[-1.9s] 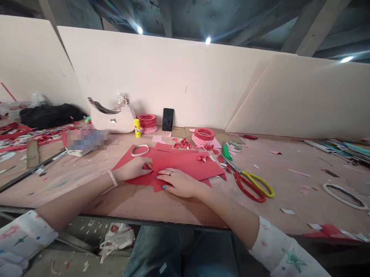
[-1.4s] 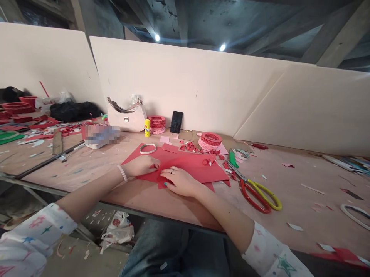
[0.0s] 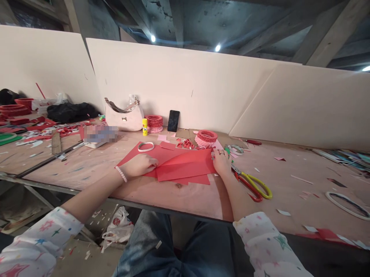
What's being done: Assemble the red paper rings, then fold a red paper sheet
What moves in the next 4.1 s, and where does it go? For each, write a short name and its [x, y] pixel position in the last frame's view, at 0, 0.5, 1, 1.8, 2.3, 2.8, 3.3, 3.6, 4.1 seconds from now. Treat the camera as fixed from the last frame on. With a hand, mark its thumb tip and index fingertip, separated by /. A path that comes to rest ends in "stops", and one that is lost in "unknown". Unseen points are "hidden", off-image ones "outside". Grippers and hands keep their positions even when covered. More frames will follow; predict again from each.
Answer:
right hand: [216, 158]/[214, 149] [197, 157]/[195, 143] [172, 174]/[166, 170] [170, 176]/[160, 173] [169, 177]/[159, 173] [170, 177]/[159, 174] [169, 177]/[160, 172] [174, 166]/[170, 165] [171, 175]/[166, 177]

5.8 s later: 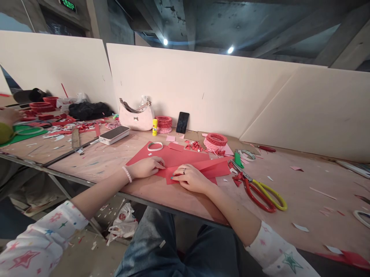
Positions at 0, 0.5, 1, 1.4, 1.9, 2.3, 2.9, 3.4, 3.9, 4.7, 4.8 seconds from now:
left hand: [157, 169]/[166, 172] [157, 169]/[166, 172] [163, 169]/[162, 168] [161, 168]/[169, 168] [163, 168]/[169, 167] [165, 176]/[168, 167] [162, 168]/[168, 167] [160, 166]/[168, 165] [162, 165]/[167, 165] [164, 168]/[167, 165] [163, 168]/[167, 164]
right hand: [180, 179]/[172, 181] [179, 179]/[172, 181] [179, 177]/[176, 170] [178, 179]/[176, 165] [189, 180]/[187, 186] [191, 184]/[187, 190] [180, 168]/[175, 169] stops

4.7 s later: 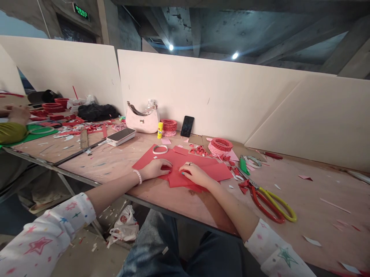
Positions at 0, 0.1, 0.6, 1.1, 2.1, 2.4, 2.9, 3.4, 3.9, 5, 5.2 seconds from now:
left hand: [169, 171]/[173, 169] [169, 172]/[173, 167] [170, 172]/[172, 166] [169, 172]/[172, 167] [169, 172]/[171, 168] [169, 172]/[172, 165] [173, 181]/[181, 172] [178, 204]/[180, 179] [177, 206]/[180, 179] [178, 207]/[184, 183] [177, 206]/[185, 184]
right hand: [183, 172]/[179, 172] [183, 172]/[178, 172] [175, 197]/[169, 187] [177, 198]/[174, 194] [186, 199]/[184, 186] [180, 199]/[180, 181] [171, 206]/[175, 182] [178, 202]/[183, 181] [200, 196]/[203, 181] [212, 186]/[217, 176] [216, 183]/[219, 175]

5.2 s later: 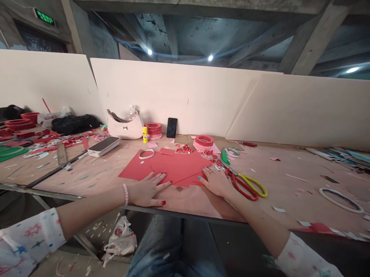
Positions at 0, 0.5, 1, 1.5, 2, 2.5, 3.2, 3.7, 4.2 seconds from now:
right hand: [200, 177]/[203, 169] [201, 176]/[204, 168] [202, 173]/[204, 169] [207, 174]/[207, 166] [210, 169]/[213, 167] [165, 189]/[164, 179] [162, 187]/[159, 177] stops

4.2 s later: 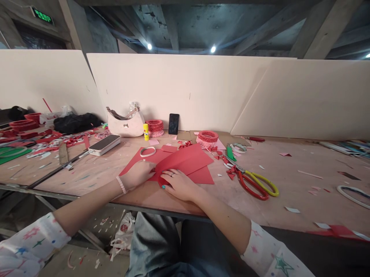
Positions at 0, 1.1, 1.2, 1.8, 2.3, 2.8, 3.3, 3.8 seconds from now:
folded red paper sheet: [184, 162] [188, 173] [188, 173] [187, 174] [187, 174] [187, 175] [189, 174] [195, 177]
left hand: [154, 172]/[153, 174] [154, 176]/[156, 176] [153, 176]/[156, 177] [148, 176]/[155, 177] [149, 177]/[157, 178] [148, 176]/[156, 178] [153, 180]/[154, 180] [159, 182]/[160, 177]
right hand: [164, 186]/[160, 177] [166, 184]/[165, 186] [165, 187]/[163, 187] [166, 187]/[161, 187] [166, 187]/[162, 189] [166, 188]/[163, 190] stops

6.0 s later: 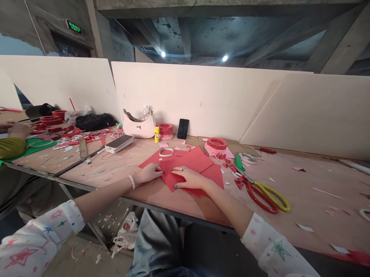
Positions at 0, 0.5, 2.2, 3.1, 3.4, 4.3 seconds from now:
folded red paper sheet: [188, 167] [189, 169] [199, 180] [208, 187] [206, 186] [210, 189]
left hand: [166, 173]/[163, 177] [165, 174]/[162, 178] [167, 183]/[168, 184] [171, 184]/[177, 178] stops
right hand: [175, 187]/[171, 172] [184, 186]/[180, 176] [181, 194]/[173, 193] [181, 188]/[175, 191] [178, 181]/[175, 176] [174, 185]/[174, 178]

